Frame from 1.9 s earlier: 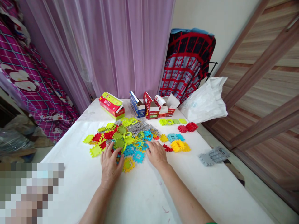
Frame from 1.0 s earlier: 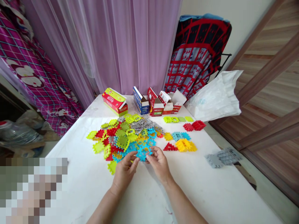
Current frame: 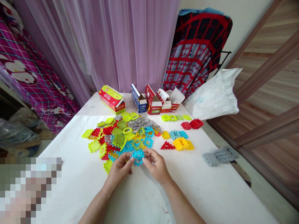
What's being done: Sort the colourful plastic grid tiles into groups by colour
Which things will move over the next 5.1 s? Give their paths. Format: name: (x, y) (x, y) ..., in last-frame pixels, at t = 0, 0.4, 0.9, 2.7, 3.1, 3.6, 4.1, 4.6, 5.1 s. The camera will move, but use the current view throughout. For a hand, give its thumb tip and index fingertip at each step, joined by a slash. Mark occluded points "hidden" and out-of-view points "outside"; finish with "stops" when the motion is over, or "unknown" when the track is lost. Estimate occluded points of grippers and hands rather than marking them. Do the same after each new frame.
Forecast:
blue square frame tile: (138, 156) (136, 163) (135, 166) hidden (190, 136) (190, 136) (190, 136) (190, 136) hidden
blue square grid tile: (148, 142) (148, 142) (148, 142) (148, 142) (147, 144) (140, 157) (137, 165) (142, 175) (198, 131)
left hand: (136, 157)/(134, 158) (136, 159)/(133, 163) (138, 160)/(134, 164) (128, 153)/(129, 157) (127, 152)/(129, 156) (138, 159)/(137, 156) (136, 158)/(136, 157) (145, 165)/(143, 166) (145, 166)/(144, 162)
right hand: (143, 160)/(142, 152) (138, 174)/(135, 157) (137, 174)/(133, 158) (180, 133)/(176, 132) (149, 148)/(148, 144) (147, 154)/(147, 157) (147, 168)/(145, 151) (149, 175)/(145, 166) (201, 135)/(196, 129)

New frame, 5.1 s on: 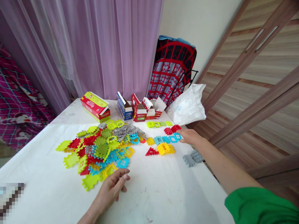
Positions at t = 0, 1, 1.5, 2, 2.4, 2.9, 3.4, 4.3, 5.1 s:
blue square grid tile: (177, 136) (173, 138) (172, 139) (172, 141) stops
blue tile with round hole: (134, 139) (134, 139) (134, 139) (134, 139) (135, 138) (135, 145) (138, 155) (124, 164) (123, 164)
left hand: (130, 175)/(129, 171) (130, 176)/(131, 174) (131, 177)/(131, 175) (122, 167)/(123, 165) (121, 168)/(123, 166) (122, 168)/(124, 167) (123, 169)/(124, 167) (117, 164)/(114, 165) (119, 167)/(118, 169)
right hand: (180, 140)/(177, 134) (178, 142)/(173, 138) (177, 142)/(172, 138) (172, 135)/(169, 135) (136, 142)/(133, 136) (133, 150)/(132, 142) (139, 161)/(135, 156) (137, 166)/(131, 168) (129, 170)/(128, 165)

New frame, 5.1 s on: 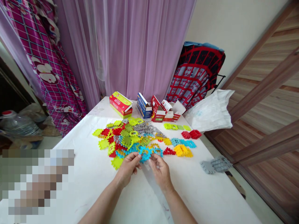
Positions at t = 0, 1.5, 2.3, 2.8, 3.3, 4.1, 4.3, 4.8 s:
blue tile with round hole: (145, 154) (146, 162) (191, 137) (192, 141) stops
left hand: (143, 155)/(140, 157) (143, 155)/(142, 156) (142, 154)/(142, 153) (142, 155)/(141, 153) (145, 156)/(142, 154) (141, 154)/(139, 153) (142, 155)/(140, 153) (148, 159)/(148, 161)
right hand: (150, 160)/(149, 156) (151, 168)/(149, 156) (192, 146)/(188, 136) (194, 146)/(189, 139) (193, 145)/(189, 139) (170, 148)/(166, 145) (163, 155)/(159, 150) (166, 156)/(162, 157)

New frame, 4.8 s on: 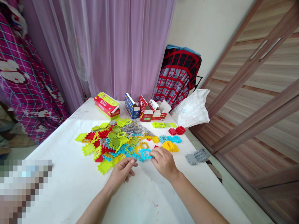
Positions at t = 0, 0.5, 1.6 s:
blue cut-out grid tile: (145, 154) (138, 163) (178, 137)
right hand: (153, 154)/(150, 155) (144, 171)/(141, 160) (182, 141)/(178, 137)

